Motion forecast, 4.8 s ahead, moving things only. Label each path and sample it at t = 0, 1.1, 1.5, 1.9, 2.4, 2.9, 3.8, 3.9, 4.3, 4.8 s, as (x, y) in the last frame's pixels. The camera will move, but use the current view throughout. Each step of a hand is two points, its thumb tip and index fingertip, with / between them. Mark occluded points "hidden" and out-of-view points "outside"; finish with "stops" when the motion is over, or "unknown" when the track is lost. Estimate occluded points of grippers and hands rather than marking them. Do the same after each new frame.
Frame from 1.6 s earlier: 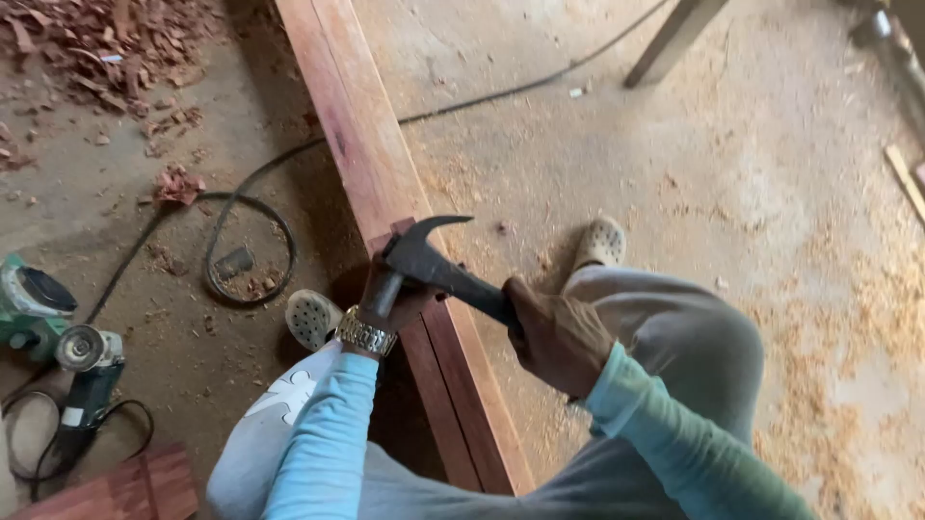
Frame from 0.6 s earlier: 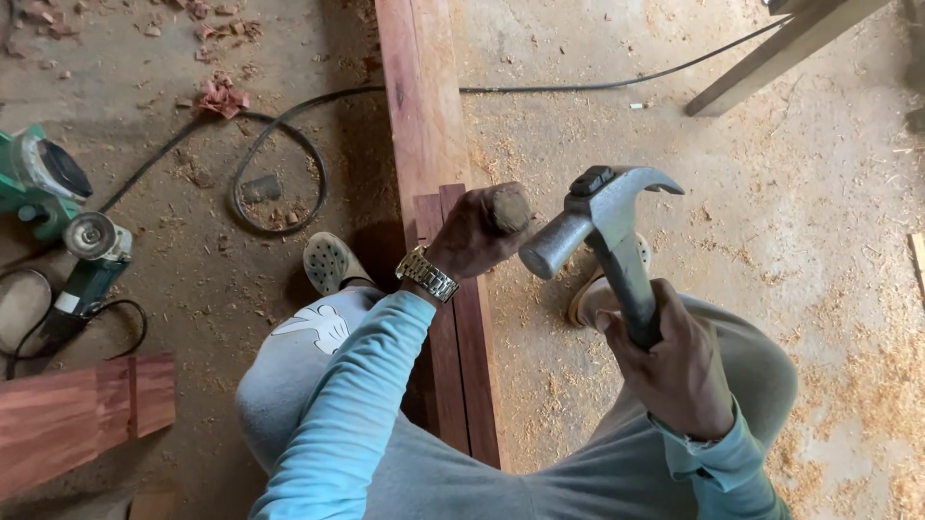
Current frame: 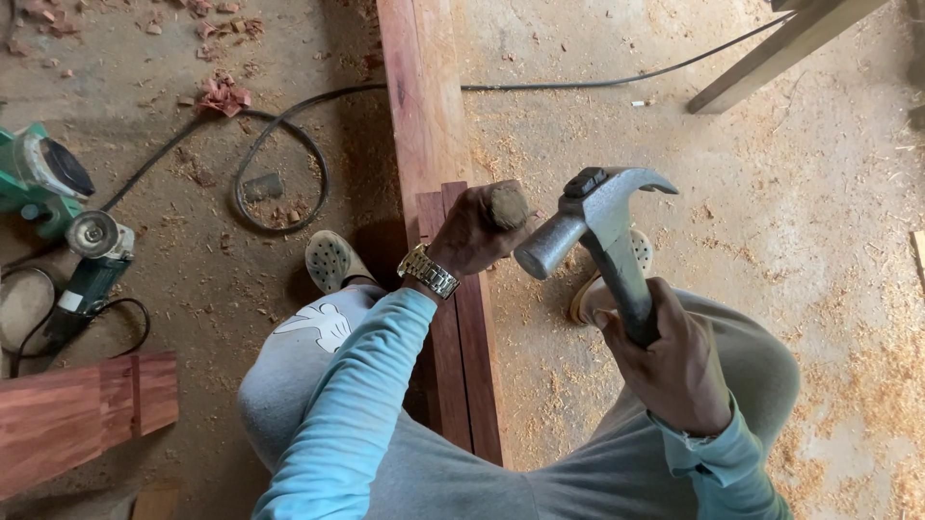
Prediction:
metal claw hammer: (611, 246) (609, 252) (608, 253) (592, 251) (569, 276) (523, 281) (524, 280) (516, 289) (534, 285) (563, 323)
wooden-handled chisel: (504, 208) (503, 227) (505, 228) (502, 224) hidden hidden hidden hidden hidden (465, 255)
left hand: (534, 224)/(521, 214) (529, 253)/(521, 220) (527, 257)/(521, 205) (539, 258)/(538, 221) (496, 250)/(503, 242) (476, 226)/(505, 236) (448, 252)/(473, 256) (447, 245)/(473, 249) (446, 246)/(472, 248) (459, 239)/(490, 238)
right hand: (605, 320)/(632, 300) (605, 324)/(633, 293) (605, 325)/(636, 287) (597, 325)/(618, 281) (596, 339)/(617, 302) (589, 360)/(596, 319) (577, 333)/(583, 320) (570, 348)/(580, 332) (580, 340)/(593, 314) (592, 359)/(618, 307)

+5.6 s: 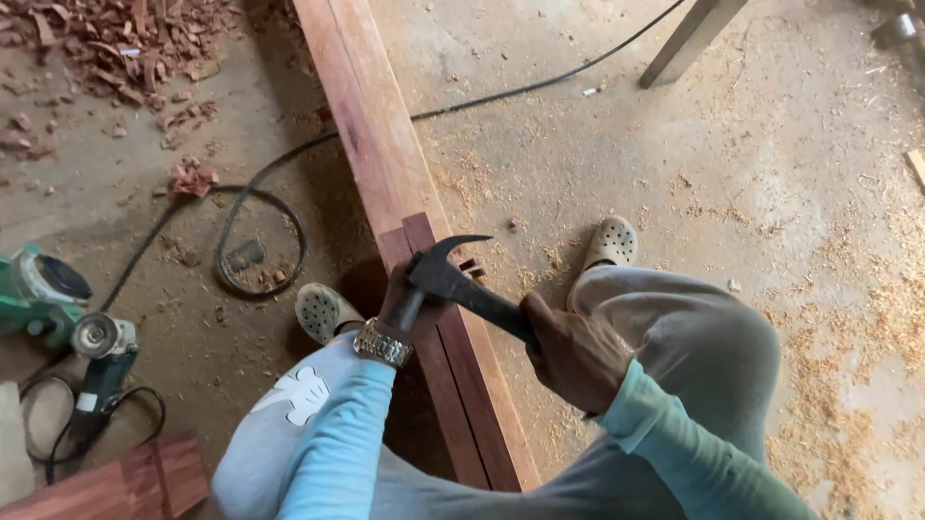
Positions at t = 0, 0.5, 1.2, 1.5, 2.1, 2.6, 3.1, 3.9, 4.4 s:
metal claw hammer: (468, 293) (471, 288) (476, 273) (544, 234) (577, 220) (577, 221) (563, 232) (471, 266) (466, 266)
wooden-handled chisel: hidden hidden (412, 237) (434, 239) (451, 240) (450, 239) (443, 240) hidden hidden
left hand: (407, 245)/(450, 240) (411, 252)/(441, 251) (402, 229)/(441, 236) (466, 254)/(453, 229) (497, 253)/(477, 239) (491, 246)/(467, 231) (485, 247)/(463, 240) (420, 247)/(432, 242) (388, 228)/(410, 221)
right hand: (532, 339)/(535, 323) (532, 328)/(533, 313) (530, 316)/(535, 301) (566, 292)/(574, 272) (565, 277)/(580, 262) (560, 276)/(572, 256) (556, 289)/(562, 266) (540, 327)/(542, 293) (547, 319)/(544, 289)

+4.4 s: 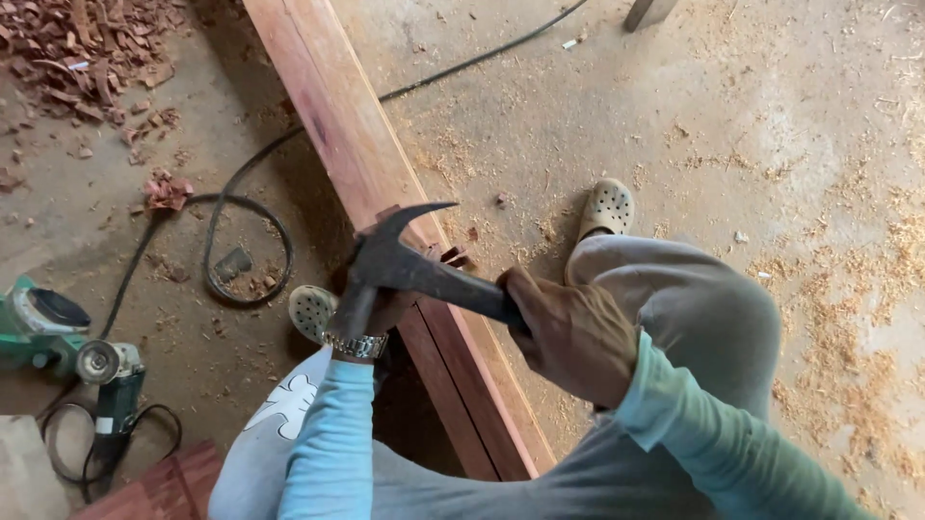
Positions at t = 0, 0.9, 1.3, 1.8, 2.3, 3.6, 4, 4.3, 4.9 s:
metal claw hammer: (434, 279) (439, 287) (433, 307) (423, 282) (431, 284) (414, 290) (439, 280) (473, 338) (479, 346)
left hand: (360, 239)/(384, 227) (333, 292)/(324, 257) (355, 296)/(344, 265) (351, 254)/(386, 245) (361, 255)/(395, 250) (386, 229)/(353, 267) (376, 253)/(411, 246) (383, 245)/(412, 248) (420, 256)/(421, 251)
right hand: (524, 325)/(516, 295) (512, 338)/(513, 304) (511, 352)/(511, 316) (508, 327)/(505, 302) (503, 318)/(504, 303) (491, 336)/(487, 300) (509, 313)/(507, 300) (502, 339)/(497, 297) (490, 341)/(495, 310)

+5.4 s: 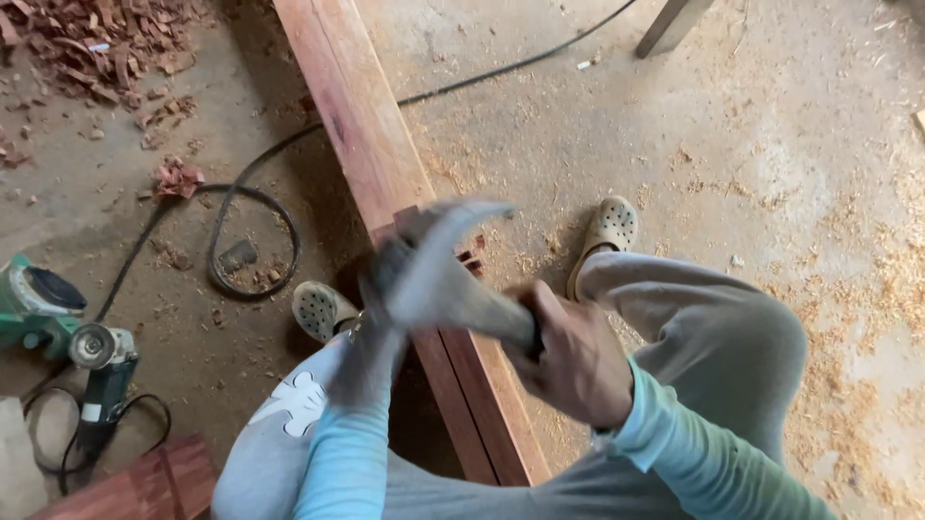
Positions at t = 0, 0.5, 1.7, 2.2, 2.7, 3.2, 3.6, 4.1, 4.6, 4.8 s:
metal claw hammer: (460, 299) (449, 281) (580, 195) (571, 203) (566, 201) (562, 204) (523, 256) (468, 295) (455, 295) (448, 308)
wooden-handled chisel: hidden hidden (441, 242) (446, 250) (445, 248) (445, 251) (432, 270) hidden hidden hidden
left hand: (428, 265)/(423, 237) (429, 271)/(428, 256) (493, 262)/(486, 244) (487, 264)/(463, 252) (484, 261)/(464, 248) (482, 262)/(463, 247) (473, 284)/(457, 252) (446, 308)/(438, 277) (463, 281)/(449, 274) (456, 277)/(449, 272)
right hand: (514, 338)/(515, 302) (511, 328)/(516, 310) (577, 262)/(589, 231) (563, 271)/(573, 256) (552, 271)/(563, 252) (551, 273)/(562, 254) (543, 320)/(557, 292) (553, 337)/(552, 311) (541, 329)/(544, 312) (541, 334)/(540, 317)

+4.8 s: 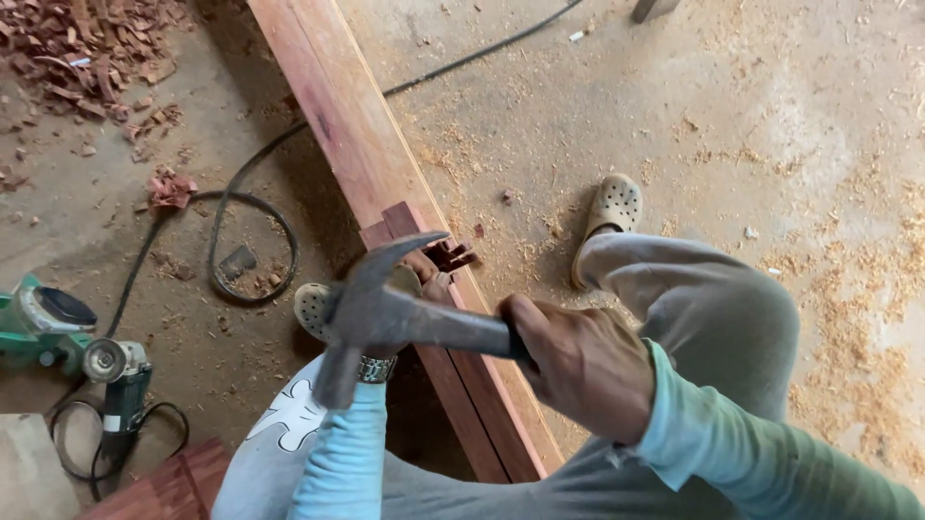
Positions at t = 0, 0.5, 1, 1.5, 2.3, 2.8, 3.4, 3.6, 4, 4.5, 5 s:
metal claw hammer: (419, 321) (420, 308) (429, 298) (430, 292) (420, 293) (407, 294) (399, 275) (437, 285) (410, 313) (446, 301) (451, 223)
left hand: (436, 278)/(428, 273) (403, 264)/(423, 269) (377, 256)/(411, 266) (383, 267)/(408, 267) (423, 268)/(416, 251) (408, 277)/(415, 235) (411, 273)/(420, 252) (406, 274)/(421, 255) (397, 273)/(421, 259) (429, 288)/(425, 280) (443, 259)/(435, 242)
right hand: (520, 341)/(517, 323) (509, 334)/(509, 320) (513, 330)/(511, 311) (514, 324)/(508, 311) (504, 320)/(499, 305) (495, 317)/(497, 304) (498, 305)/(488, 276) (501, 295)/(498, 286) (480, 305)/(480, 278) (494, 280)/(503, 257) (528, 242)/(532, 237)

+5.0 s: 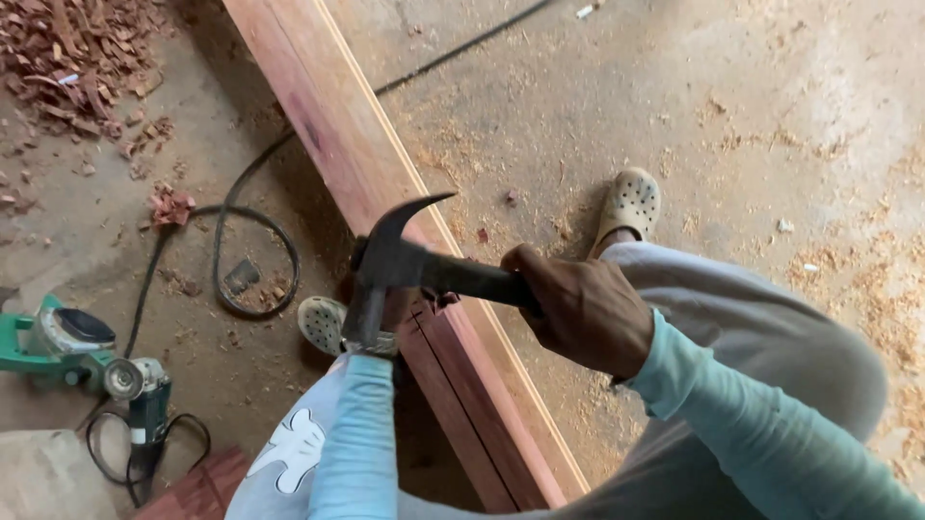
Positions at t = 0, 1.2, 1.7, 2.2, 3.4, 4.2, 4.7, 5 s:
metal claw hammer: (437, 272) (553, 172) (429, 303) (438, 307) (422, 325) (452, 360) (438, 367) (430, 290)
left hand: (440, 286)/(432, 266) (445, 302)/(428, 309) (437, 305)/(424, 304) (431, 306)/(422, 302) (453, 287)/(442, 246) (429, 273)/(423, 268) (494, 311)/(465, 272) (493, 326)/(480, 309)
right hand: (521, 289)/(525, 285) (577, 243)/(607, 208) (517, 305)/(516, 286) (522, 314)/(509, 293) (503, 320)/(504, 312) (501, 341)/(502, 313) (500, 342)/(503, 319) (515, 295)/(511, 284)

